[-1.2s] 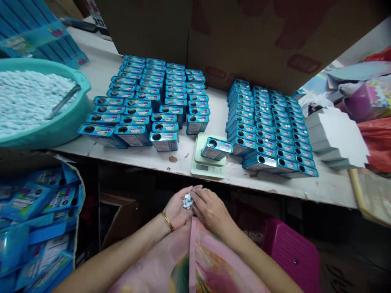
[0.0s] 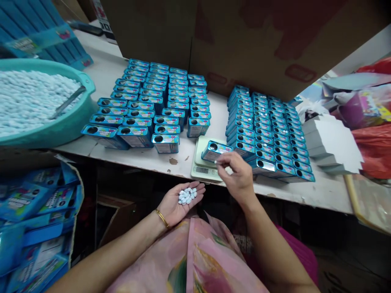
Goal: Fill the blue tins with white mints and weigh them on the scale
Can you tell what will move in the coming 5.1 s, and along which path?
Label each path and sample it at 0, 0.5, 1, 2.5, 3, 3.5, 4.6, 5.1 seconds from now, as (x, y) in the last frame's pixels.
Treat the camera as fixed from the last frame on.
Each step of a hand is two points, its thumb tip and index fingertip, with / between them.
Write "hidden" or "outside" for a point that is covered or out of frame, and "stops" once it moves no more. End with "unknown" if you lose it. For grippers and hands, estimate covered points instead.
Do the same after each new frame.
blue mint tin: (243, 149) (243, 149) (243, 149) (243, 149) (243, 149) (243, 149) (210, 154) (219, 144)
handful of white mints: (187, 195) (186, 202) (187, 209) (24, 101) hidden hidden hidden hidden
left hand: (190, 186)/(197, 184) (190, 191)/(195, 190) (194, 196)/(198, 200) (26, 71)/(24, 84) unknown
right hand: (220, 166)/(215, 165) (212, 192)/(204, 189) (199, 209)/(192, 201) (222, 117)/(214, 106) unknown

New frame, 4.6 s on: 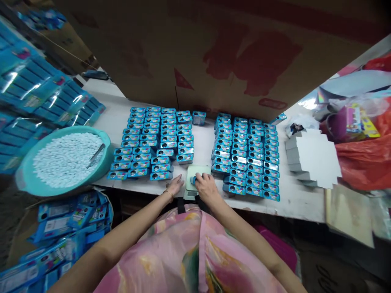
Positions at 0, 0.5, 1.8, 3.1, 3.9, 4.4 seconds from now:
blue mint tin: (198, 180) (201, 179) (187, 182) (198, 181) stops
right hand: (200, 186)/(197, 185) (191, 212)/(186, 212) (196, 186)/(192, 176) (203, 192)/(204, 180) (172, 213)/(173, 210) (190, 191)/(188, 188)

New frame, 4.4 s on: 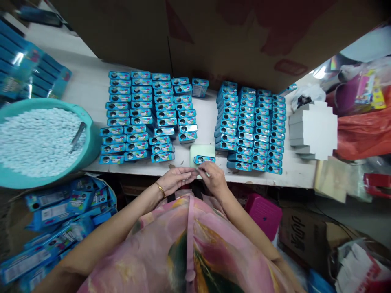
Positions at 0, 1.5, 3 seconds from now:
left hand: (189, 176)/(194, 171) (139, 182)/(141, 174) (176, 189)/(187, 188)
right hand: (199, 172)/(196, 169) (222, 119)/(219, 116) (184, 205)/(183, 204)

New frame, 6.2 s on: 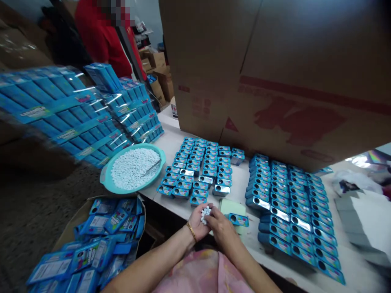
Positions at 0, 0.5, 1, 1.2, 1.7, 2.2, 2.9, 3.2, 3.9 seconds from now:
handful of white mints: (205, 214) (219, 229) (211, 223) (205, 226) (205, 233) (209, 241) (212, 240) (215, 236) (213, 226)
left hand: (207, 203)/(210, 205) (224, 220)/(227, 221) (212, 215)/(215, 213) (208, 218)/(210, 216) (209, 227)/(211, 226) (213, 234)/(216, 234) (218, 233)/(221, 232) (221, 227)/(223, 227) (217, 220)/(221, 217)
right hand: (210, 222)/(203, 217) (224, 236)/(220, 234) (240, 216)/(236, 214) (249, 220)/(244, 217) (246, 229)/(241, 226) (228, 254)/(222, 246) (217, 248)/(215, 244) (221, 239)/(218, 234) (240, 217)/(236, 213)

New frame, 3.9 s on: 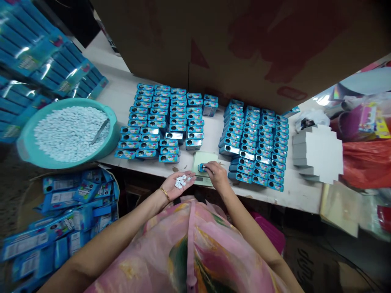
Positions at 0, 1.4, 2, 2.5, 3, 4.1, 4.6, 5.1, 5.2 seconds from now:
blue mint tin: (205, 168) (205, 161) (208, 111) stops
blue mint tin: (230, 150) (230, 150) (230, 150) (225, 149) (204, 165) (207, 166) (203, 164) (199, 169) (202, 169)
handful of white mints: (181, 181) (157, 190) (135, 199) (154, 183) (164, 187) (122, 166) hidden hidden hidden
left hand: (185, 175)/(190, 171) (161, 182)/(163, 180) (139, 192)/(139, 187) (158, 176)/(159, 173) (168, 181)/(171, 178) (119, 159)/(124, 155) (140, 160)/(149, 156) (190, 162)/(196, 163) (191, 162)/(196, 163)
right hand: (207, 168)/(203, 166) (209, 164)/(206, 155) (215, 113)/(212, 108) (228, 152)/(227, 152) (205, 171)/(203, 165) (214, 173)/(217, 163) (208, 170)/(208, 162) (201, 181)/(190, 174) (202, 181)/(192, 174)

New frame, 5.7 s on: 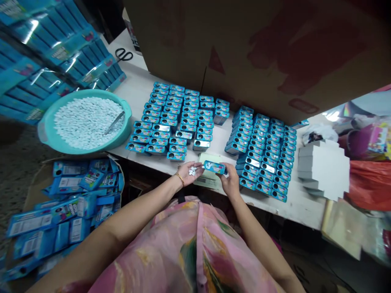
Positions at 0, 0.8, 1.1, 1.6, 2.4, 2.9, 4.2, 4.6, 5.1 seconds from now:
blue mint tin: (214, 167) (214, 168) (214, 168) (214, 168) (214, 168) (214, 168) (213, 162) (218, 118) (220, 118)
handful of white mints: (192, 171) hidden hidden (186, 185) (181, 195) (189, 181) (169, 183) (153, 185) (164, 176)
left hand: (195, 163)/(199, 163) (195, 169)/(193, 169) (201, 168)/(198, 167) (188, 181)/(192, 182) (187, 186)/(189, 188) (192, 175)/(198, 176) (171, 179)/(175, 173) (157, 181)/(159, 173) (166, 174)/(169, 167)
right hand: (221, 173)/(219, 164) (229, 189)/(227, 184) (229, 195)/(226, 192) (201, 193)/(197, 190) (185, 196)/(184, 193) (212, 172)/(208, 170) (218, 166)/(217, 156) (222, 121)/(221, 114) (235, 150)/(234, 144)

